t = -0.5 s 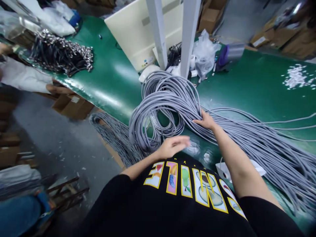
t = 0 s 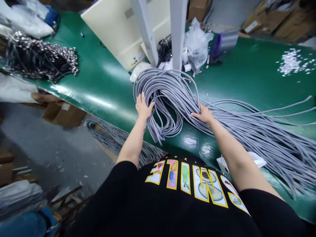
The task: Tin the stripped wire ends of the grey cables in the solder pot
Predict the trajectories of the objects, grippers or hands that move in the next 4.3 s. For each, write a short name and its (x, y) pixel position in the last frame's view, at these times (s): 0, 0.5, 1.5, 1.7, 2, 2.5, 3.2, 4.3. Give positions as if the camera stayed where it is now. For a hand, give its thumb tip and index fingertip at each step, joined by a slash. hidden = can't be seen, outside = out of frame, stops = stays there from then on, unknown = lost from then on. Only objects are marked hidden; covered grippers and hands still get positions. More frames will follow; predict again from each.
large bundle of grey cables: (197, 112) (194, 104) (260, 146) (260, 146) (260, 146) (218, 120) (231, 130) (234, 154)
small white desk fan: (239, 163) (239, 163) (233, 157) (212, 151) (208, 145) stops
left hand: (155, 106)/(144, 96) (154, 104)/(147, 91) (232, 169)/(234, 148) (214, 163)/(211, 142) (195, 143)/(190, 130) (179, 126)/(177, 117) (167, 139)/(164, 130) (162, 156)/(160, 145)
right hand: (191, 115)/(197, 103) (192, 142)/(192, 135) (238, 167)/(234, 160) (220, 161)/(217, 154) (220, 161)/(218, 154) (241, 167)/(243, 162) (245, 170)/(245, 164) unknown

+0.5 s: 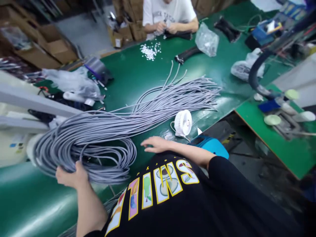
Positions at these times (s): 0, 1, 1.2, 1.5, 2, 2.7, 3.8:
large bundle of grey cables: (118, 124) (162, 115) (162, 115) (162, 115) (139, 119) (148, 119) (160, 133)
small white desk fan: (183, 124) (180, 125) (168, 135) (163, 134) stops
left hand: (83, 161)/(58, 162) (183, 133)/(170, 121) (173, 143)/(158, 133) (150, 147)/(137, 143) (132, 147)/(123, 143) (132, 169)/(121, 166) (142, 186)/(127, 184)
right hand: (145, 150)/(140, 145) (186, 127)/(183, 125) (176, 136)/(173, 134) (177, 136)/(174, 132) (189, 124)/(187, 120) (192, 123)/(189, 120) unknown

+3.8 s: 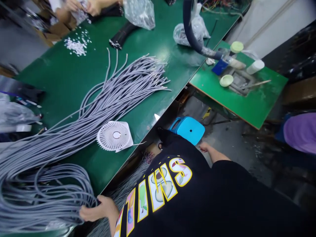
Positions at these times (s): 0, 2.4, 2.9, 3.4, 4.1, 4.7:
large bundle of grey cables: (69, 138) (118, 97) stops
clear plastic bag of grey sheath offcuts: (190, 33) (192, 32) (202, 13) outside (180, 50) (178, 50)

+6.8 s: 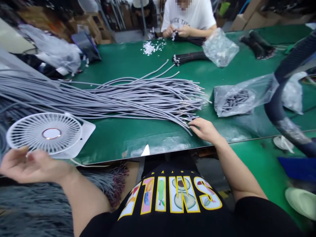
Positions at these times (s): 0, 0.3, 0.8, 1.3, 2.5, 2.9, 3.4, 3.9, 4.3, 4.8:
small bunch of grey cables: (180, 124) (177, 121) (170, 124) (171, 124) (176, 125) (169, 122) (170, 129) (175, 126) stops
left hand: (57, 147)/(37, 136) (163, 123)/(163, 109) (171, 115)/(165, 107) (172, 111)/(165, 108) (172, 123)/(162, 122) (165, 116)/(157, 121) (169, 120)/(173, 114) (173, 121)/(172, 119) (175, 119)/(169, 122) (173, 118)/(169, 122)
right hand: (189, 126)/(187, 126) (184, 129)/(187, 128) (185, 146)/(195, 156) (194, 157)/(207, 166) (191, 141)/(199, 150) (243, 139)/(249, 152) (195, 125)/(194, 121) (189, 126)/(189, 126) (183, 136)/(187, 139) (200, 155)/(205, 167)

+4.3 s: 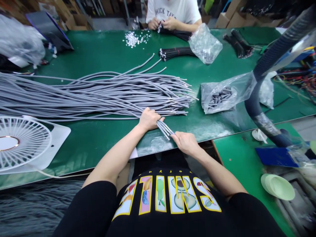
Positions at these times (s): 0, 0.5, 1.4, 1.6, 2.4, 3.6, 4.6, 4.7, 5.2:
left hand: (163, 118)/(157, 121) (162, 116)/(157, 120) (161, 126)/(159, 123) (160, 120)/(160, 117) (162, 114)/(156, 118) (158, 112)/(157, 106) (161, 113)/(156, 119) (161, 111)/(156, 117) (160, 117)/(155, 118)
right hand: (172, 134)/(176, 138) (189, 153)/(194, 164) (180, 117)/(178, 111) (178, 118)/(179, 115) (175, 154)/(184, 163) (176, 109)/(179, 107) (167, 139)/(173, 148) (173, 150)/(181, 160) (226, 95)/(231, 90)

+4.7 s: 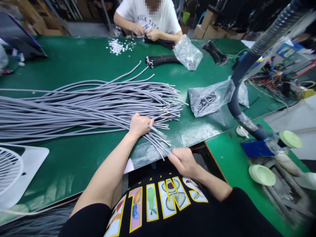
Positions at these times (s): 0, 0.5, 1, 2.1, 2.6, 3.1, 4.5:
left hand: (154, 118)/(149, 125) (153, 125)/(148, 126) (153, 121)/(152, 117) (157, 120)/(150, 124) stops
right hand: (171, 158)/(180, 167) (212, 100)/(216, 96) (172, 115)/(173, 112) (167, 138)/(173, 140) (167, 137)/(171, 140) (167, 136)/(170, 137) (210, 129)/(221, 141)

